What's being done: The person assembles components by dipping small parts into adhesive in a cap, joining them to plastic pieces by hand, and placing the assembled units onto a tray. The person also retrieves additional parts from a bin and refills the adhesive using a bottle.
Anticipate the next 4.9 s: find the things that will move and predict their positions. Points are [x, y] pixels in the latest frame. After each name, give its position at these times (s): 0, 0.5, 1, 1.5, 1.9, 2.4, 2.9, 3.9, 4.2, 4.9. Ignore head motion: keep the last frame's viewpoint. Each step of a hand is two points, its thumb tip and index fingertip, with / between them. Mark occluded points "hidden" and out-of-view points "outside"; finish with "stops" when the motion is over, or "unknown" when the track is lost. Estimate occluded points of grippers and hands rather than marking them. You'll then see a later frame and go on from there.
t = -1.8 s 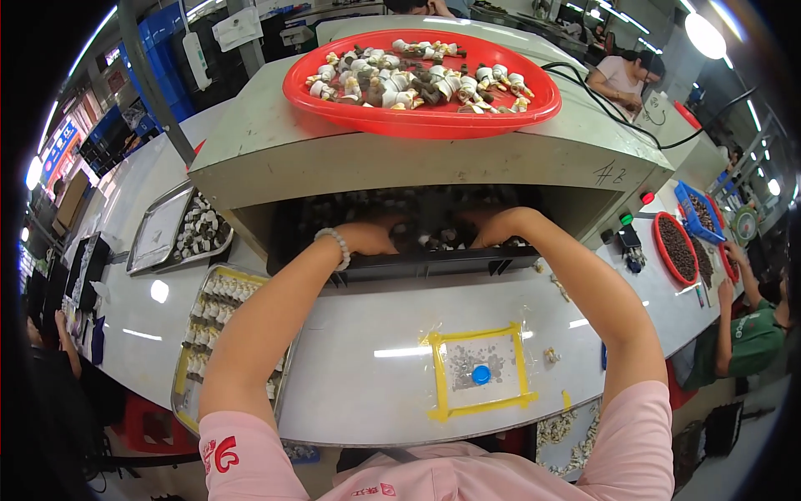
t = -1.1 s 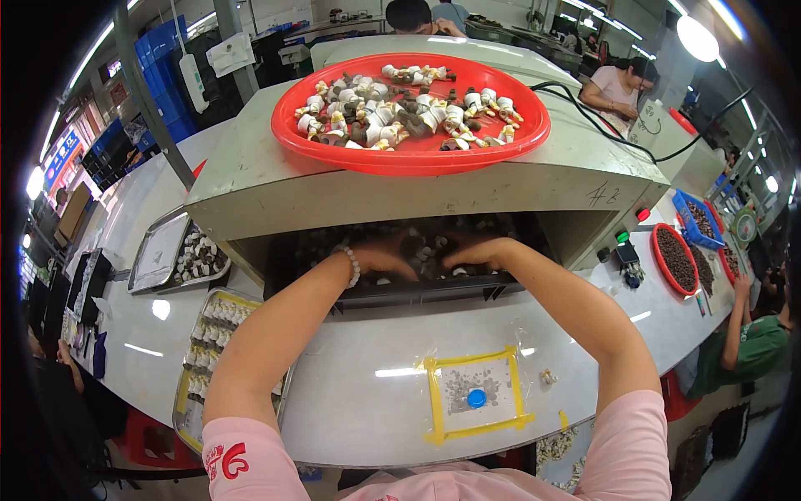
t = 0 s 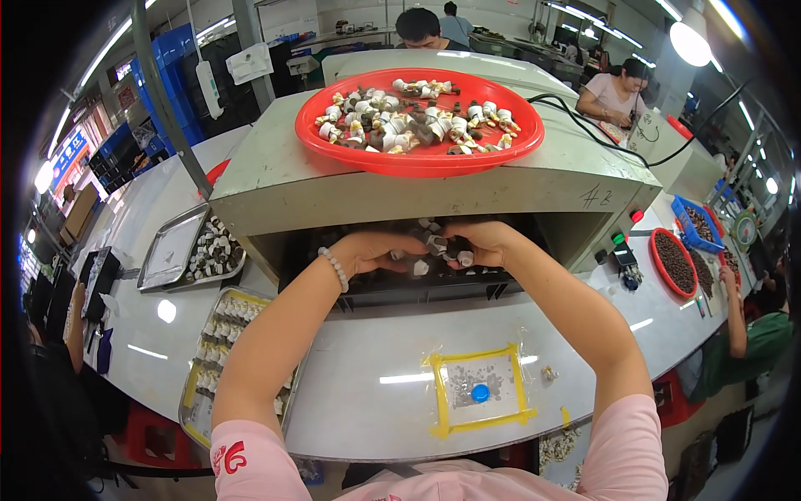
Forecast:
bunch of white and brown plastic pieces: [433, 248] [394, 358] [367, 378] [364, 371] stops
left hand: [423, 251]/[423, 229] [388, 378]/[381, 340] [355, 408]/[340, 370] [298, 460]/[289, 454] [189, 448]/[173, 440] [172, 409]/[175, 394] [175, 422]/[184, 405] outside outside outside
right hand: [440, 234]/[435, 228] [396, 362]/[386, 338] [396, 385]/[369, 355] [401, 460]/[373, 454] [389, 450]/[363, 444] [388, 455]/[364, 448] [389, 463]/[367, 457] [395, 467]/[394, 466] [407, 476]/[404, 467] [414, 452]/[417, 447]

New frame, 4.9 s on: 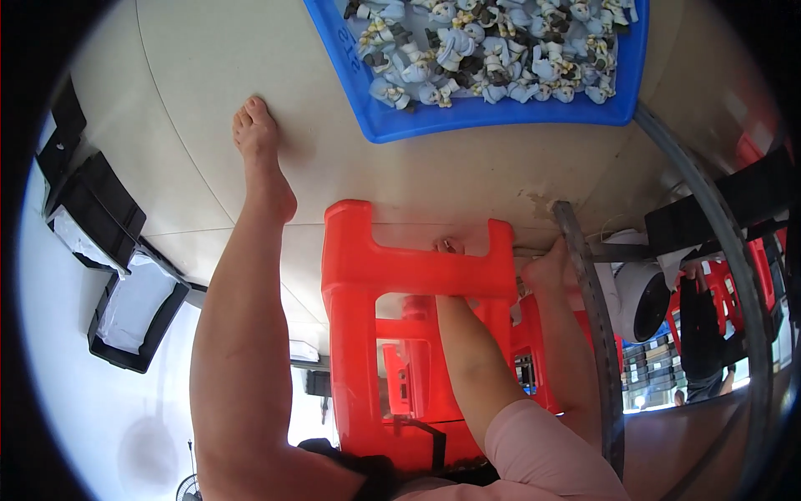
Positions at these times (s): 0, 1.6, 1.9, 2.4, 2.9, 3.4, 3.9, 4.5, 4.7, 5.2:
left hand: [250, 129]/[254, 124] outside outside outside outside outside outside outside outside outside
right hand: [440, 237]/[447, 237] outside outside [502, 488]/[507, 489] [505, 485]/[508, 487] [502, 488]/[504, 491] [503, 490]/[504, 493] [510, 486]/[513, 484] [513, 486]/[523, 483] [510, 499]/[515, 498]

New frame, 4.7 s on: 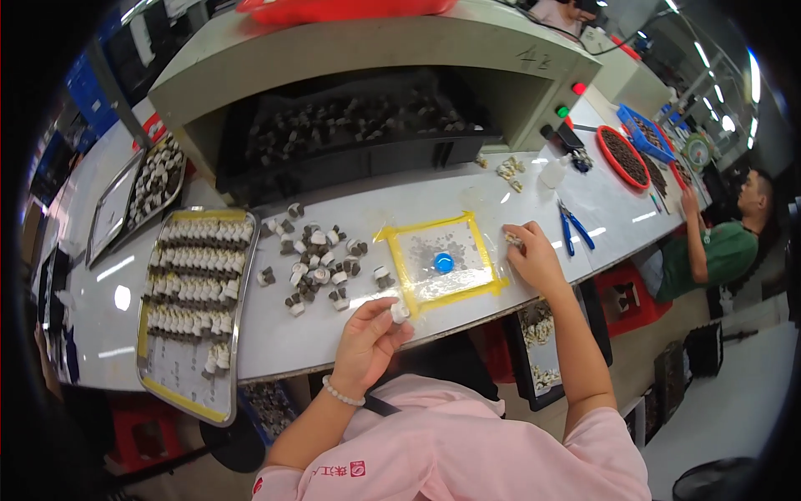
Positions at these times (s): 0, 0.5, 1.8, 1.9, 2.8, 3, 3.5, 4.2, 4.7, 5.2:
white and brown figurine legs piece: [398, 312] [404, 311] [418, 300] [420, 300] [434, 304] [433, 304] [356, 319] [204, 362] stops
small white and gold figurine torso: [513, 239] [485, 268] [457, 259] [458, 259] [443, 295] [445, 296] [370, 304] [205, 349] stops
small white and gold figurine torso: hidden hidden hidden hidden hidden hidden [526, 181] [523, 209] [476, 257] [455, 263]
white and brown figurine legs piece: hidden hidden hidden hidden hidden hidden hidden hidden [335, 294] [360, 314]
left hand: [383, 315]/[390, 301] [388, 317]/[394, 298] [407, 311]/[408, 289] [408, 311]/[410, 288] [423, 312]/[426, 295] [425, 311]/[427, 295] [357, 331]/[342, 311] [201, 371]/[196, 360] [331, 328]/[338, 304] [357, 322]/[356, 301]
right hand: [514, 249]/[509, 229] [488, 278]/[491, 266] [459, 271]/[452, 256] [460, 272]/[453, 257] [448, 306]/[439, 288] [447, 308]/[439, 288] [516, 191]/[526, 174] [522, 216]/[523, 204] [481, 267]/[475, 253] [461, 268]/[454, 260]

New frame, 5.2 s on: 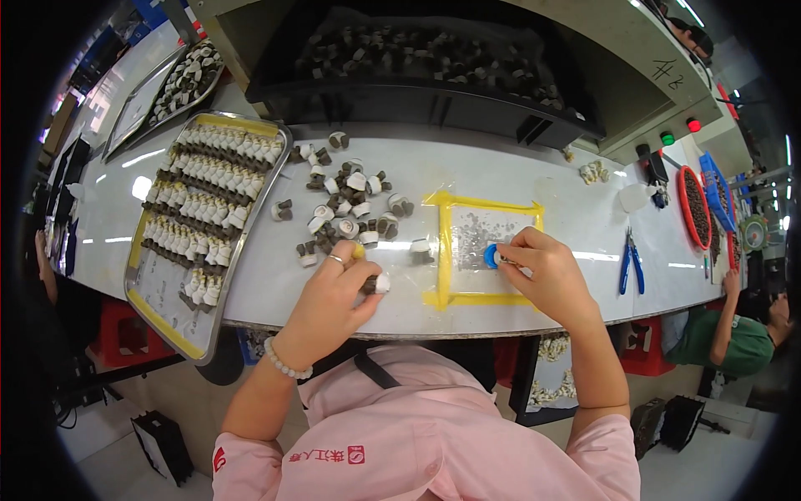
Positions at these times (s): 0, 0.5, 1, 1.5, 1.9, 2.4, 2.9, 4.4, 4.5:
small white and gold figurine torso: [503, 258] [502, 257] [520, 258] [525, 261] [520, 252] [512, 257] [456, 307] [395, 303] [338, 293]
white and brown figurine legs piece: [377, 284] [423, 298] [307, 234] [178, 74] hidden hidden hidden hidden hidden
white and brown figurine legs piece: [307, 254] [307, 254] [307, 254] [307, 254] [307, 254] [338, 282] [423, 308] [374, 305] [314, 299]
left hand: [371, 292]/[377, 268] [421, 320]/[419, 284] [307, 248]/[312, 229] [163, 66]/[173, 66] [311, 273]/[306, 242] [336, 301]/[339, 273] [418, 326]/[424, 294] [372, 326]/[367, 289] [318, 318]/[302, 284]
right hand: [507, 266]/[503, 254] [508, 264]/[504, 256] [519, 270]/[519, 249] [524, 275]/[525, 253] [520, 266]/[520, 243] [512, 270]/[514, 248] [459, 322]/[450, 292] [568, 237]/[574, 215] [624, 207]/[646, 197]

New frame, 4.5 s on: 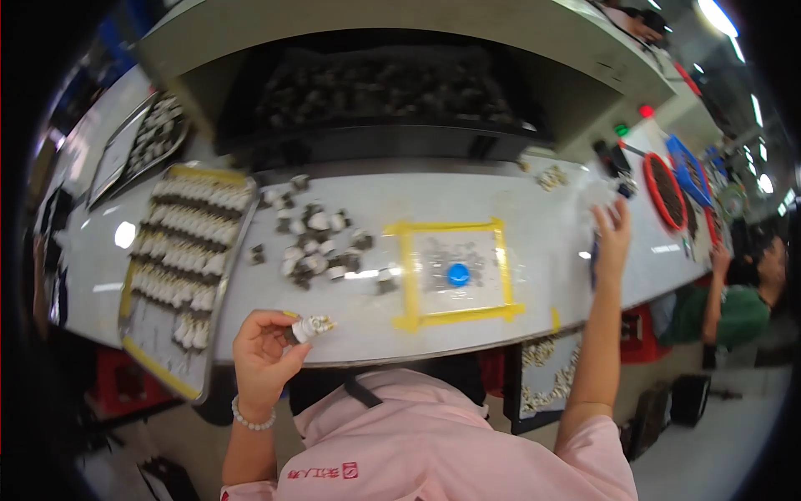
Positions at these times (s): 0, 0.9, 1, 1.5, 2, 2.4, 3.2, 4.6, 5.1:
small white and gold figurine torso: [322, 324] [181, 308] [184, 314] stops
white and brown figurine legs piece: [299, 332] [176, 321] [173, 324] [180, 328] stops
translucent glue bottle: [598, 195] [574, 262] [545, 276] [511, 283] [505, 282] [534, 268] [609, 192] [602, 191] [602, 191]
left hand: [305, 349]/[287, 318] [182, 335]/[176, 316] [174, 339]/[170, 320] [170, 338]/[170, 322] [175, 332]/[176, 321] [164, 329]/[163, 314] [320, 325]/[320, 301] [386, 336]/[387, 306] [392, 339]/[389, 305]
right hand: [594, 211]/[615, 198] [573, 264]/[566, 248] [542, 283]/[540, 266] [510, 301]/[521, 274] [510, 297]/[527, 276] [524, 287]/[534, 260] [604, 183]/[626, 176] [501, 296]/[503, 278] [501, 298]/[499, 278]

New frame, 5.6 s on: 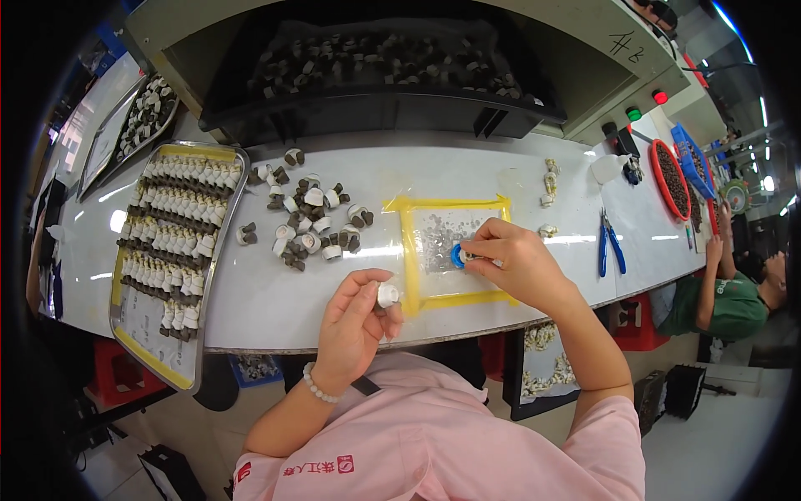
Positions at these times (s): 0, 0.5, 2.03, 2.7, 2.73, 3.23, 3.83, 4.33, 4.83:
white and brown figurine legs piece: [387, 294] [422, 290] [238, 298] [157, 321] stops
small white and gold figurine torso: [468, 256] [472, 253] [255, 278] [162, 305] stops
small white and gold figurine torso: [547, 232] [547, 232] [561, 240] [553, 240] [551, 240] [512, 264] [474, 252] stops
white and brown figurine legs piece: hidden hidden hidden hidden hidden [288, 242] [327, 273] [368, 303] [369, 302]
left hand: [367, 290]/[386, 278] [410, 301]/[413, 275] [241, 316]/[224, 295] [159, 327]/[153, 314] [160, 325]/[151, 312] [301, 255]/[273, 245] [287, 279]/[270, 252] [374, 324]/[370, 285] [379, 322]/[368, 283]
right hand: [472, 268]/[466, 248] [475, 264]/[469, 243] [558, 240]/[557, 221] [551, 244]/[551, 225] [549, 245]/[551, 226] [516, 274]/[515, 254] [478, 262]/[477, 245] [474, 262]/[472, 245] [480, 260]/[479, 241]

